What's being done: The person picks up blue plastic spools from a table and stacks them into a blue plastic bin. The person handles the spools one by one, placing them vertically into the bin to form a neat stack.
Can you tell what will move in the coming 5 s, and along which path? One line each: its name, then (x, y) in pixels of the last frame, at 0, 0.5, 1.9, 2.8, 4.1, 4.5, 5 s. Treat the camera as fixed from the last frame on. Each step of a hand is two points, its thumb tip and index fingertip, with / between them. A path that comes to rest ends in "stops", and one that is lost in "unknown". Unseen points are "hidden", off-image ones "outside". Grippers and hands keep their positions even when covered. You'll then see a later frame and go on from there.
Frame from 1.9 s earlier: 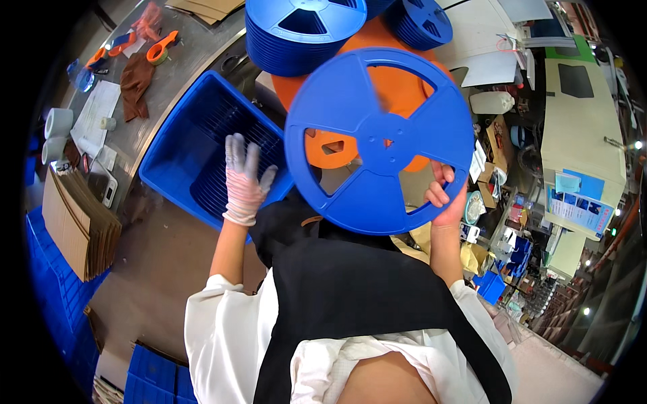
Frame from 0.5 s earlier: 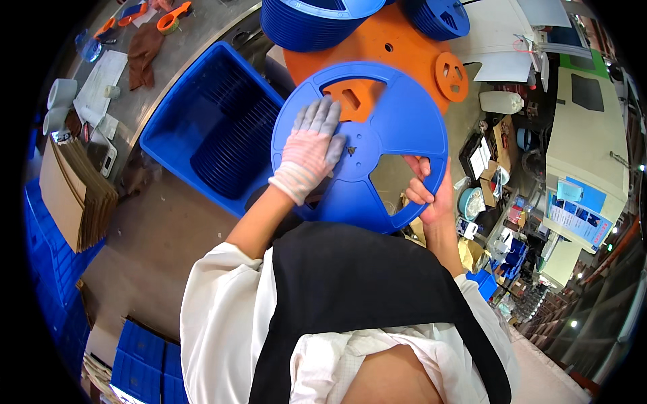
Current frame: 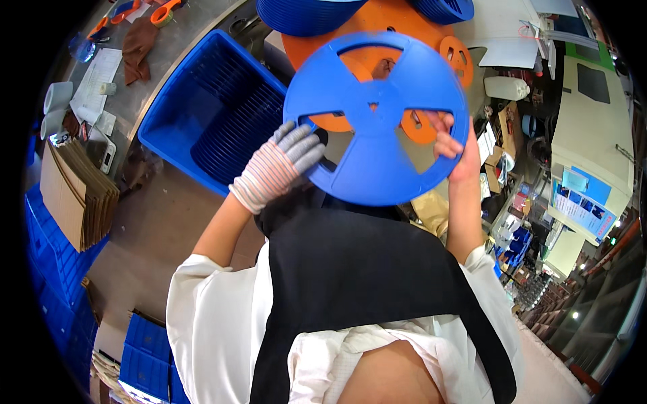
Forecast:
blue plastic spool: (374, 113) (315, 94) (216, 103) hidden hidden hidden hidden
stack of blue plastic spools: (308, 10) (308, 10) (308, 10) outside (169, 251) (155, 306) (185, 229)
blue plastic spool: hidden hidden outside outside (293, 107) (283, 109) (179, 155)
left hand: (308, 177)/(321, 146) (281, 171)/(287, 160) (232, 125)/(216, 125) (285, 229)/(275, 227) (253, 183)/(236, 149) (260, 195)/(263, 177) (208, 220)/(208, 206)
right hand: (470, 115)/(451, 119) (470, 96)/(434, 88) (395, 114)/(393, 117) (306, 30)/(306, 18) (428, 94)/(398, 94) (411, 53)/(367, 61) (414, 63)/(384, 69)

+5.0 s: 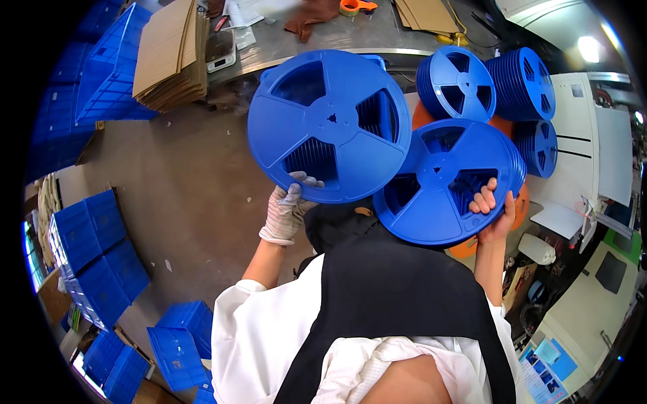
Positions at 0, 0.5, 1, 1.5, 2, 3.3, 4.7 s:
stack of blue plastic spools: (449, 182) (459, 186) (466, 198) (469, 193) (463, 191) (470, 192) (472, 190)
blue plastic spool: (331, 122) (300, 129) (330, 115) hidden hidden hidden hidden
blue plastic spool: (441, 175) (451, 178) (459, 192) (463, 188) (463, 183) (312, 110) hidden
left hand: (297, 184)/(302, 175) (302, 155)/(301, 151) (329, 136)/(325, 134) (364, 156)/(371, 129) (384, 198)/(399, 188) (316, 137)/(314, 134) (462, 200)/(468, 166)
right hand: (511, 191)/(493, 184) (513, 205)/(497, 196) (512, 222)/(499, 214) (519, 237)/(504, 229) (531, 225)/(515, 217) (511, 214)/(498, 203) (520, 250)/(505, 243)

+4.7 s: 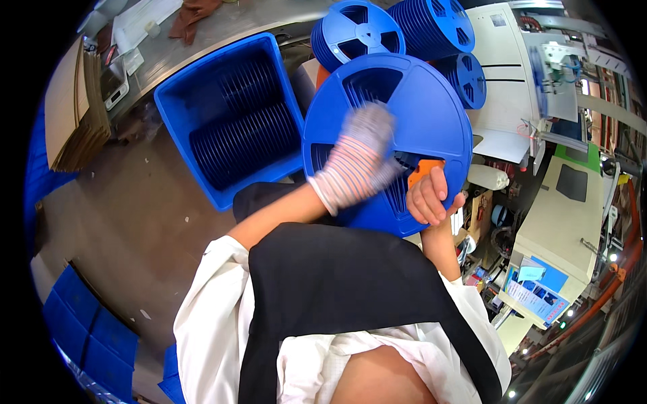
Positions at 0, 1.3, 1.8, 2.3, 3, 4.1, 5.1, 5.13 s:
blue plastic spool: (386, 143) (270, 108) (210, 132) (219, 114) hidden hidden hidden hidden
blue plastic spool: hidden (384, 138) (374, 139) (374, 143) (393, 132) (268, 122) hidden hidden
left hand: (381, 160)/(378, 120) (240, 174)/(242, 161) (215, 163)/(216, 158) (229, 130)/(224, 129) (305, 161)/(325, 147) (249, 182)/(245, 170) (243, 134)/(224, 114) (248, 135)/(232, 110)
right hand: (465, 199)/(445, 196) (439, 147)/(432, 157) (417, 154)/(407, 151) (425, 159)/(413, 157) (484, 179)/(464, 178) (453, 149)/(432, 147) (468, 164)/(445, 164) (472, 166)/(449, 166)

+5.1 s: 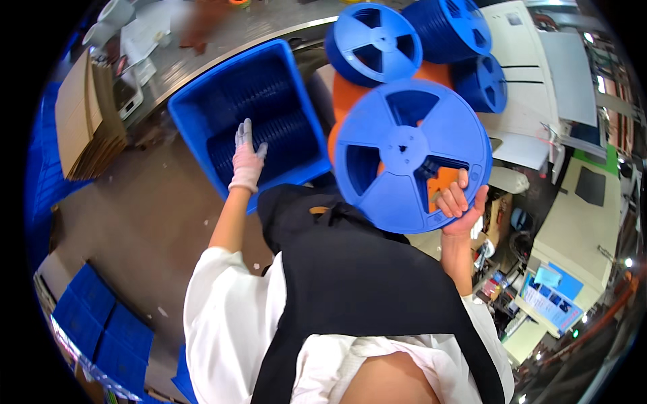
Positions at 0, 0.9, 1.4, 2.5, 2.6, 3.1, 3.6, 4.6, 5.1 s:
stack of blue plastic spools: (412, 157) (427, 170) (399, 161) (414, 158) (410, 150) (397, 155) (430, 164) (393, 159) (398, 145)
blue plastic spool: (406, 151) (333, 131) (272, 134) hidden hidden hidden hidden hidden hidden
blue plastic spool: hidden (417, 166) (389, 158) (407, 152) (407, 145) (396, 150) (330, 122) (217, 132) hidden
blue plastic spool: hidden hidden hidden hidden hidden hidden (419, 162) (383, 153) (393, 140)
left hand: (266, 146)/(249, 122) (292, 192)/(295, 175) (248, 192)/(244, 178) (263, 144)/(240, 119) (292, 158)/(298, 132) (309, 183)/(323, 174) (288, 192)/(288, 179) (230, 153)/(224, 154) (263, 150)/(240, 126)
right hand: (490, 186)/(466, 185) (470, 160)/(436, 151) (457, 160)/(430, 156) (490, 182)/(462, 178) (502, 186)/(477, 183) (501, 185)/(478, 184) (470, 157)/(439, 150) (440, 157)/(421, 149) (477, 171)/(450, 151)

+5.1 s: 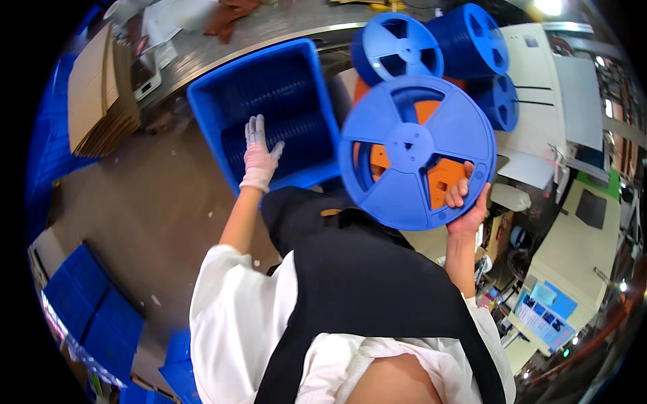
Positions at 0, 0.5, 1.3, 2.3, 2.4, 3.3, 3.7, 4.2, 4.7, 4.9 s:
stack of blue plastic spools: (418, 154) (401, 157) (390, 173) hidden hidden hidden hidden hidden hidden hidden
blue plastic spool: (413, 148) (403, 154) (390, 171) (318, 124) (307, 128) (239, 121) hidden hidden hidden hidden
blue plastic spool: hidden hidden hidden (429, 153) (429, 156) (405, 162) (408, 143) (373, 158) (385, 140) (356, 125)
left hand: (282, 145)/(262, 118) (318, 177)/(334, 170) (375, 194)/(380, 160) (279, 191)/(282, 178) (269, 193)/(273, 182) (245, 146)/(240, 145) (264, 140)/(245, 124) (365, 155)/(361, 120) (315, 189)/(334, 171) (302, 182)/(308, 170)
right hand: (489, 184)/(466, 163) (491, 183)/(471, 163) (478, 181)/(450, 166) (465, 145)/(440, 137) (453, 147)/(437, 144) (444, 167)/(430, 172) (471, 175)/(455, 172) (456, 184)/(440, 191) (480, 153)/(450, 142) (495, 152)/(454, 128)

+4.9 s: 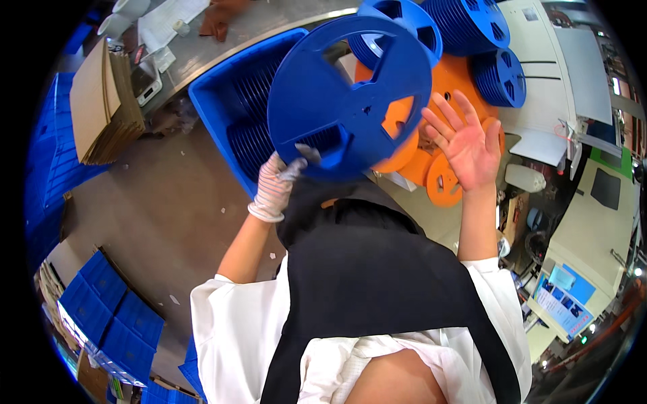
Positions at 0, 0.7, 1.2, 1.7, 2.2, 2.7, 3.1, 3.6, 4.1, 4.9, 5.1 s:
blue plastic spool: (354, 103) (282, 133) (275, 126) (271, 123) (253, 119) (261, 124) (254, 136) (221, 129) (238, 109) hidden hidden
left hand: (304, 164)/(308, 152) (355, 192)/(341, 171) (349, 191)/(334, 166) (340, 184)/(329, 164) (211, 148)/(225, 141) (189, 176)/(205, 164) (193, 179)/(208, 169) (207, 134)/(213, 132) (230, 120)/(226, 126) (296, 212)/(282, 212) (294, 200)/(282, 200)
right hand: (500, 119)/(454, 97) (453, 136)/(436, 132) (449, 137)/(433, 133) (446, 132)/(429, 128) (442, 128)/(426, 125) (438, 128)/(421, 126) (438, 135)/(422, 132) (442, 143)/(426, 140) (442, 145)/(428, 144) (370, 75)/(375, 61) (383, 64)/(383, 56)

